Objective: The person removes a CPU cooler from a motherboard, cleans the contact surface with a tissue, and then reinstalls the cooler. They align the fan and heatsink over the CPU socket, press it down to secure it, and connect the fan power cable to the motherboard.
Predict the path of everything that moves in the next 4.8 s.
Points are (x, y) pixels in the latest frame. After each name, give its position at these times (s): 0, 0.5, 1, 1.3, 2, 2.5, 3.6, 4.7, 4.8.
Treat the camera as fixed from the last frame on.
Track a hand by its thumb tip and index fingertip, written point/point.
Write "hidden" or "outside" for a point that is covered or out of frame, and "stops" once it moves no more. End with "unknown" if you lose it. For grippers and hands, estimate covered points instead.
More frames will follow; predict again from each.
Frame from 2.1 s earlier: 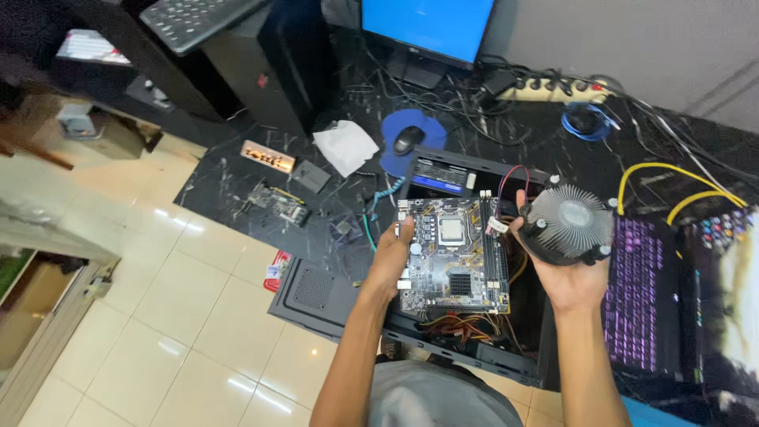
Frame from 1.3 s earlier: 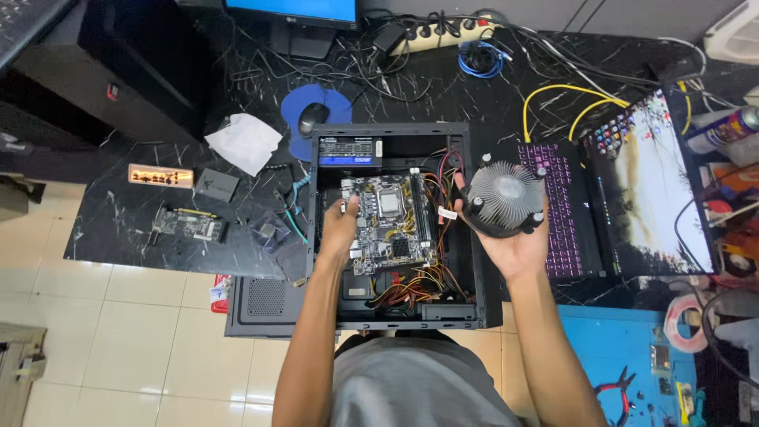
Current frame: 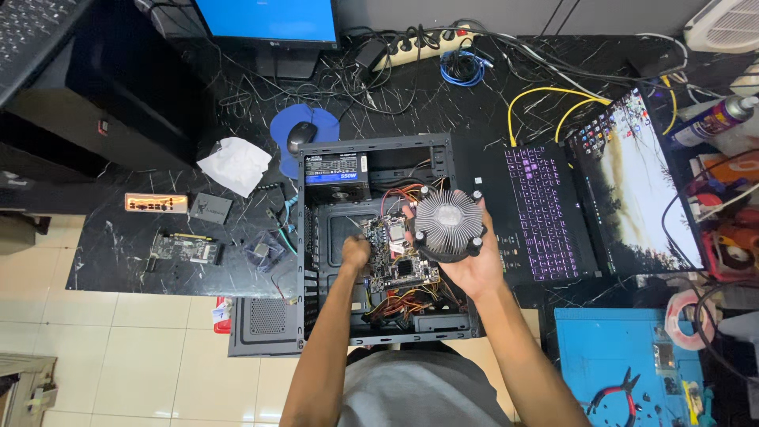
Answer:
CPU cooler with black fan and aluminium heatsink: (448, 225) (428, 215) (373, 198) (344, 187) (339, 270) (409, 281) (418, 183) (435, 178) (433, 173)
motherboard: (398, 251) (389, 259) (326, 379) stops
left hand: (364, 235)/(363, 245) (342, 215)/(354, 223) (439, 251)/(349, 171) (385, 224)/(325, 156) (333, 398)/(319, 207) (442, 377)/(353, 232) (463, 283)/(255, 126) (413, 237)/(400, 224) (414, 230)/(401, 218)
right hand: (479, 203)/(448, 190) (461, 191)/(426, 178) (421, 199)/(419, 186) (375, 208)/(389, 199) (413, 218)/(407, 200) (443, 203)/(438, 185) (446, 156)/(416, 95) (471, 281)/(447, 84) (465, 274)/(452, 83)

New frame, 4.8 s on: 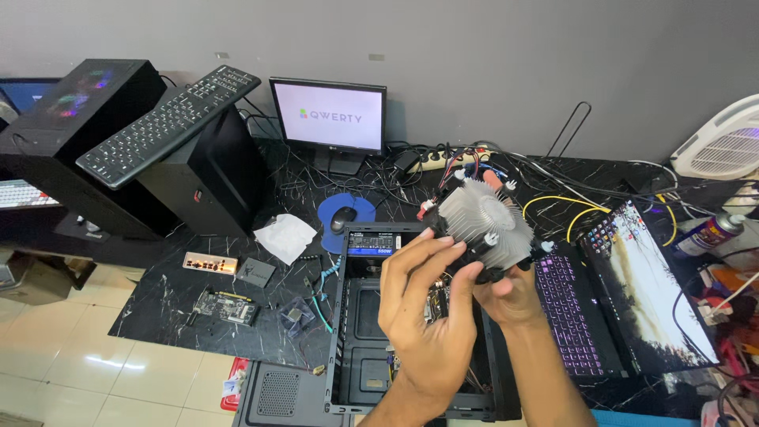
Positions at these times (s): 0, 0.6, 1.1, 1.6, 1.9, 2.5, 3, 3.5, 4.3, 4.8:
CPU cooler with black fan and aluminium heatsink: (482, 230) (498, 232) (491, 265) (506, 290) (503, 291) (494, 277) (521, 216) (516, 211) (463, 225) (457, 233)
left hand: (470, 265)/(463, 254) (463, 271)/(457, 256) (429, 241)/(440, 201) (451, 277)/(455, 261) (442, 266)/(455, 246) (434, 263)/(441, 263) (513, 264)/(481, 243) (485, 249)/(480, 233) (468, 266)/(437, 185) (467, 264)/(444, 219)
right hand: (506, 295)/(489, 180) (490, 301)/(524, 198) (515, 351)/(507, 196) (544, 376)/(508, 213) (537, 375)/(504, 212) (534, 351)/(493, 209) (476, 230)/(586, 205) (486, 237)/(572, 222) (441, 257)/(499, 197) (437, 266)/(488, 204)

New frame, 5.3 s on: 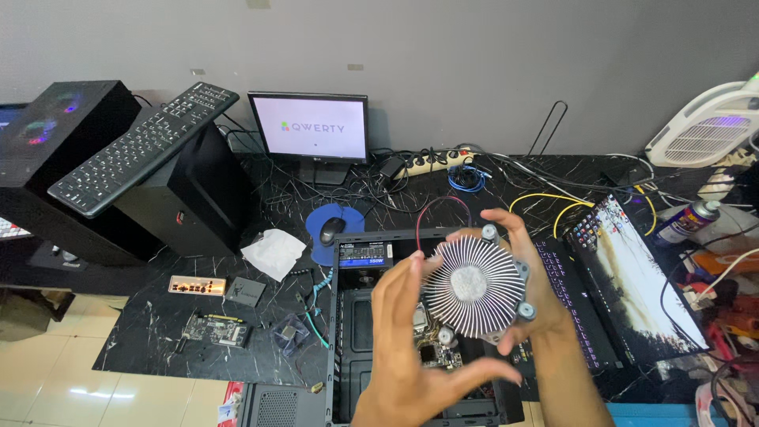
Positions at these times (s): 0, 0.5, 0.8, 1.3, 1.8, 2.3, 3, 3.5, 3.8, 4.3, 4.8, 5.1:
CPU cooler with black fan and aluminium heatsink: (474, 286) (488, 287) (510, 291) (459, 307) (561, 389) outside outside outside outside outside outside outside
left hand: (517, 382)/(411, 267) (326, 340)/(395, 258) (405, 267)/(408, 262) (372, 294)/(375, 280) (501, 334)/(514, 330) (583, 416)/(589, 390) outside outside outside outside outside outside
right hand: (513, 354)/(483, 222) (524, 355)/(496, 225) (535, 374)/(516, 242) (479, 358)/(465, 269) outside/(587, 373) outside outside outside outside outside outside outside

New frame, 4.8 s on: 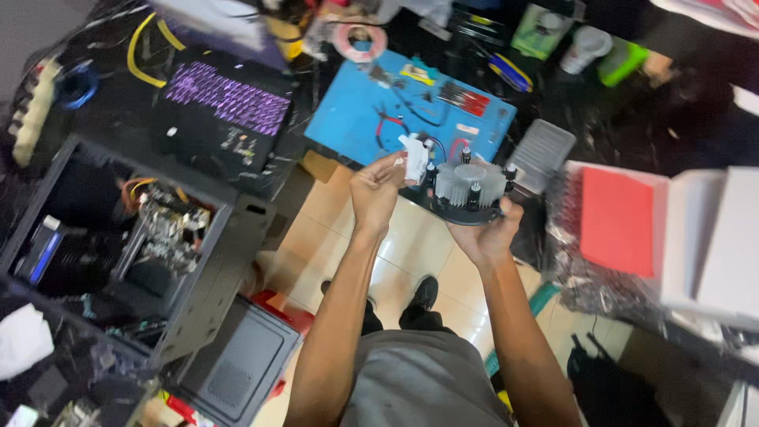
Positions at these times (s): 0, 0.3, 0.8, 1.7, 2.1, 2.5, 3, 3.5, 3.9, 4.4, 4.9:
CPU cooler with black fan and aluminium heatsink: (466, 190) (370, 173) (282, 136) (342, 102) (230, 107) (138, 183) (59, 252) (26, 260) (48, 237) (41, 194) (3, 215)
small crumpled white tissue: (415, 157) (329, 156) (291, 129) (348, 114) stops
left hand: (405, 172)/(404, 158) (325, 162)/(320, 161) (280, 129)/(276, 135) (334, 103)/(311, 95) (151, 136)/(151, 122) outside outside outside outside outside outside
right hand: (509, 203)/(479, 167) (409, 174)/(376, 148) (305, 131)/(284, 109) (375, 98)/(345, 80) (262, 92)/(209, 89) (163, 155)/(106, 165) (69, 234)/(24, 230) (26, 246)/(4, 239) (57, 223)/(30, 217) (40, 173)/(12, 172) (7, 226)/(4, 187)

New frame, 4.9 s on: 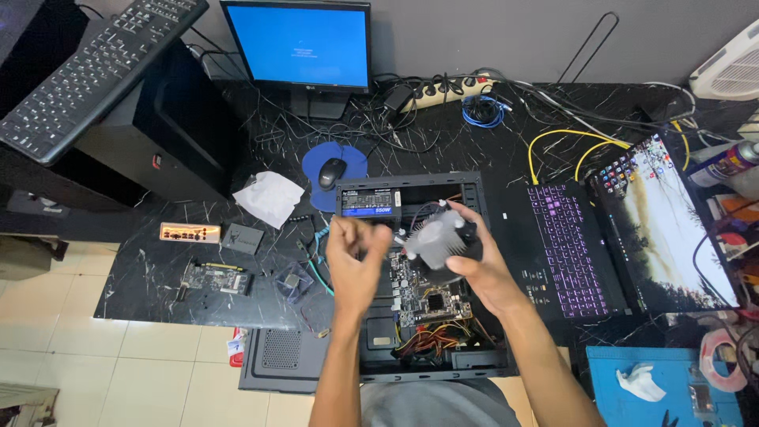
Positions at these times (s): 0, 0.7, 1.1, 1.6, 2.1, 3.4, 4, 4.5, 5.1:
CPU cooler with black fan and aluminium heatsink: (440, 238) (416, 233) (397, 253) (412, 266) (426, 256) (435, 252) (437, 259) (420, 261) (426, 258)
left hand: (386, 232)/(360, 248) (415, 270)/(413, 215) (403, 300)/(378, 220) (418, 309)/(397, 229) (419, 324)/(407, 216) (423, 297)/(396, 222) (430, 302)/(400, 225) (421, 298)/(402, 241) (418, 293)/(406, 236)
right hand: (448, 268)/(452, 211) (397, 270)/(431, 182) (451, 305)/(439, 204) (442, 318)/(482, 276) (453, 302)/(485, 268) (452, 287)/(488, 259) (458, 296)/(496, 267) (448, 289)/(441, 250) (447, 287)/(452, 250)

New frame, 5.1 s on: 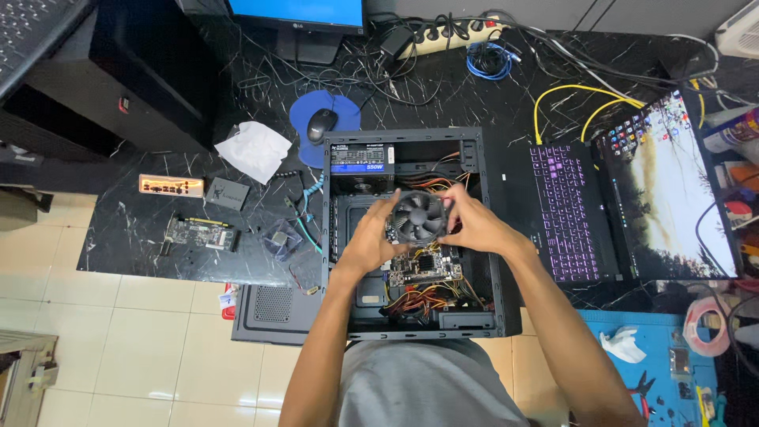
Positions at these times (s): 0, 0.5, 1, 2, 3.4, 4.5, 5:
CPU cooler with black fan and aluminium heatsink: (419, 218) (440, 200) (459, 195) (488, 204) (490, 199) (489, 209) (481, 202)
left hand: (409, 254)/(398, 195) (417, 235)/(397, 160) (437, 240)/(425, 159) (372, 188)/(390, 210) (472, 231)/(474, 215) (463, 239)/(469, 219) (446, 252)/(420, 282)
right hand: (439, 249)/(446, 211) (458, 236)/(468, 160) (442, 248)/(468, 149) (452, 239)/(511, 161) (477, 229)/(519, 165) (474, 235)/(517, 174) (442, 237)/(507, 168)

